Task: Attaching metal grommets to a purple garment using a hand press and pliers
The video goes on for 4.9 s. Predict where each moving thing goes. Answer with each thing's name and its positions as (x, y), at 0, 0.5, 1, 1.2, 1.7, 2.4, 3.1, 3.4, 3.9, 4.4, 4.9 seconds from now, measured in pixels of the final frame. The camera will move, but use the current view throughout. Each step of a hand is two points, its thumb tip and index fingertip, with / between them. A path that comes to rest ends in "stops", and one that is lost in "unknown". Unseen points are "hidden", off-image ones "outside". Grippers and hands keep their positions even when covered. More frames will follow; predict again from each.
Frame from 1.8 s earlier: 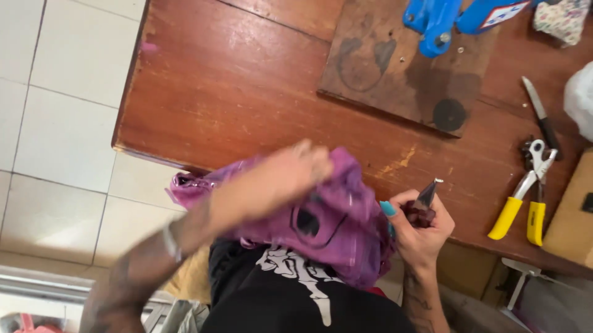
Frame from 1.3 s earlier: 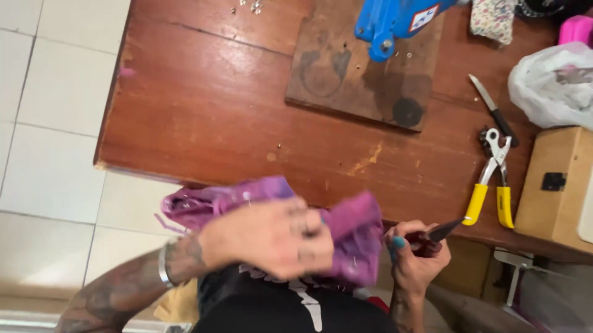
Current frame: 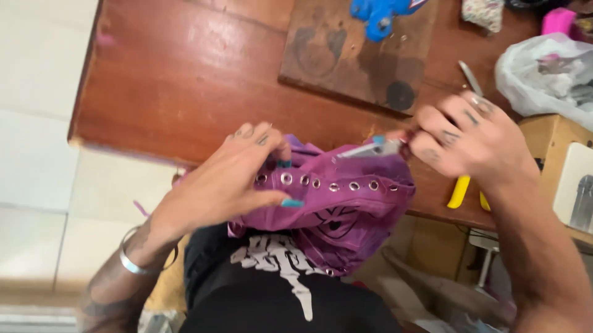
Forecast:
purple denim garment with grommets: (320, 208) (310, 209) (309, 213) (309, 215) (307, 222) (315, 233) (317, 225) (305, 224) (329, 197) (308, 190) (297, 187)
red-handled needle-nose pliers: (391, 146) (342, 143) (347, 152) (348, 155) (353, 157) (363, 169) (365, 167) (336, 162) (445, 166) (432, 155) (432, 155)
left hand: (294, 206)/(285, 170) (282, 202)/(274, 174) (285, 196)/(274, 172) (289, 196)/(274, 171) (288, 196)/(268, 175) (304, 220)/(302, 212) (302, 208)/(300, 201) (302, 207)/(300, 202) (328, 152)/(313, 159) (309, 153)/(303, 152) (306, 155)/(293, 155)
right hand: (390, 136)/(436, 150) (323, 135)/(368, 137) (344, 138)/(363, 142) (345, 151)/(358, 144) (356, 161)/(365, 148) (368, 177)/(384, 166) (344, 183)/(353, 167) (306, 185)/(315, 175) (436, 170)/(446, 179) (339, 64)/(336, 57) outside

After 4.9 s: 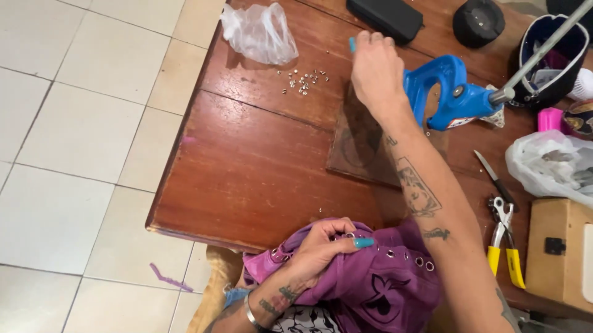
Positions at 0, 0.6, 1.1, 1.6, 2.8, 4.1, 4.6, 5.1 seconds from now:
purple denim garment with grommets: (361, 276) (360, 274) (359, 275) (351, 261) (345, 280) (373, 310) (494, 303) (394, 224)
left hand: (367, 244)/(355, 244) (364, 246)/(353, 244) (364, 245)/(353, 244) (378, 274)/(377, 278) (409, 326)/(409, 332) outside outside (431, 137)/(425, 138)
right hand: (364, 53)/(366, 47) (313, 68)/(318, 64) (306, 67)/(307, 70) (403, 279)/(404, 275) (418, 322)/(421, 312) (367, 220)/(341, 197) outside (464, 137)/(455, 148)

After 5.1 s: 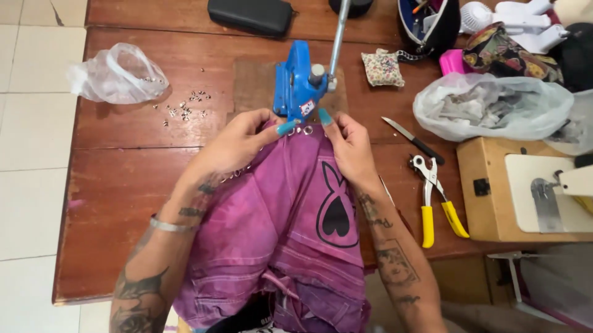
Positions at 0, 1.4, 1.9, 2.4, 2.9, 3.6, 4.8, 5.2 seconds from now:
purple denim garment with grommets: (278, 227) (279, 223) (280, 222) (283, 224) (285, 214) (271, 298) (254, 286) (254, 291)
red-handled needle-nose pliers: (386, 191) (386, 191) (386, 191) (386, 191) (386, 191) (386, 191) (386, 191) (388, 209)
metal lever of the blue hand press: (340, 32) (334, 38) (279, 63) (305, 120) (337, 42) stops
left hand: (285, 130)/(285, 132) (277, 117)/(275, 108) (276, 117)/(276, 110) (279, 115)/(279, 108) (283, 115)/(282, 103) (262, 327)/(250, 331) (236, 284)/(232, 277) (290, 149)/(271, 131)
right hand: (322, 119)/(320, 131) (359, 47)/(352, 26) outside/(422, 52) (436, 216)/(370, 181) (323, 120)/(319, 116) (296, 284)/(304, 277) (376, 190)/(395, 186) (371, 215)/(397, 218)

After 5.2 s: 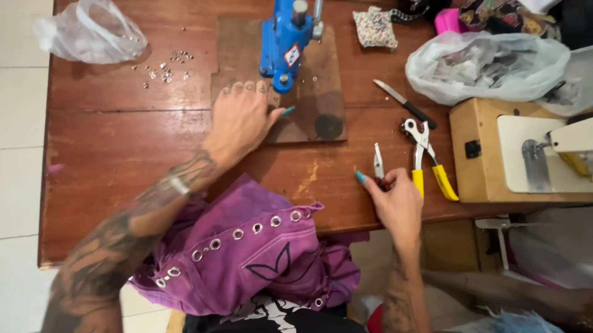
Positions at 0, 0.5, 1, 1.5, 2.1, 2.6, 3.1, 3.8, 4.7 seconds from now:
purple denim garment with grommets: (248, 254) (248, 254) (248, 254) (248, 254) (248, 254) (240, 256) (244, 256) (245, 258) (244, 273)
red-handled needle-nose pliers: (381, 177) (408, 213) (311, 249) (248, 274) (287, 245) (216, 213) (230, 215) (231, 218) (231, 243)
small metal grommet piece: hidden hidden (196, 189) (203, 228) (257, 219) hidden hidden hidden hidden
left hand: (279, 113)/(259, 94) (263, 95)/(255, 107) (185, 185)/(206, 198) (169, 238)/(197, 234) (174, 223)/(200, 209) (222, 268)/(178, 245) (218, 261)/(199, 250) (223, 258)/(204, 256) (225, 280)/(219, 276)
right hand: (363, 181)/(389, 184) (396, 201)/(396, 205) (299, 267)/(295, 266) (242, 292)/(250, 307) (274, 259)/(282, 253) (219, 187)/(235, 186) (234, 187)/(251, 188) (236, 193)/(250, 192) (244, 249)/(257, 232)

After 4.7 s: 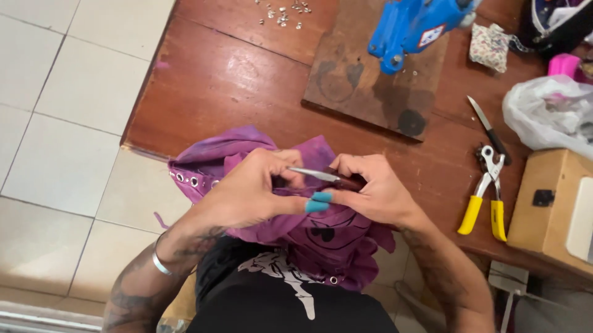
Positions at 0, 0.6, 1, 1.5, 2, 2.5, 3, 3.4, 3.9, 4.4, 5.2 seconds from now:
purple denim garment with grommets: (296, 222) (333, 189) (317, 177) (299, 187) (296, 186) (294, 183) (296, 185) (295, 185) (297, 188) (298, 187) (296, 162)
red-handled needle-nose pliers: (335, 179) (419, 160) (445, 166) stops
left hand: (316, 210)/(310, 205) (361, 152)/(352, 149) (353, 144)/(348, 141) (350, 146)/(350, 143) (348, 147)/(349, 144) (345, 147)/(346, 145) (344, 149)/(345, 147) (344, 149)/(346, 146) (344, 154)/(345, 151) (345, 152)/(347, 149) (378, 185)/(372, 190)
right hand: (325, 194)/(340, 185) (409, 156)/(417, 163) (433, 162)/(455, 172) (317, 13)/(322, 14) outside (276, 4)/outside (279, 20)/(288, 16) (291, 5)/(299, 4) (286, 10)/(295, 8) (284, 13)/(292, 10) (382, 205)/(390, 193)

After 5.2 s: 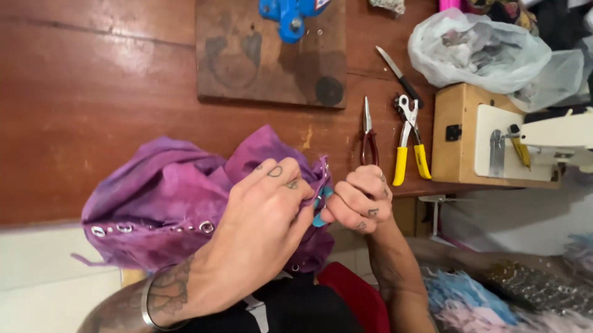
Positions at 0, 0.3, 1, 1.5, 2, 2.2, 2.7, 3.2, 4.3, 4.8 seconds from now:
purple denim garment with grommets: (208, 199) (206, 209) (207, 213) (204, 217) (213, 215) (253, 269) (265, 184) (269, 155) (274, 156) (276, 153)
left hand: (313, 200)/(308, 208) (314, 220)/(307, 227) (316, 221)/(310, 229) (318, 220)/(312, 235) (315, 239)/(311, 234) (318, 231)/(313, 239) (292, 73)/(294, 70) (300, 22)/(296, 25) (301, 29)/(298, 25) (304, 22)/(298, 20)
right hand: (323, 216)/(328, 197) (326, 218)/(330, 200) (325, 220)/(325, 203) (326, 227)/(320, 211) (351, 214)/(325, 207) (357, 213)/(314, 193) (335, 57)/(328, 69) (328, 21)/(320, 37) (325, 23)/(319, 39) outside

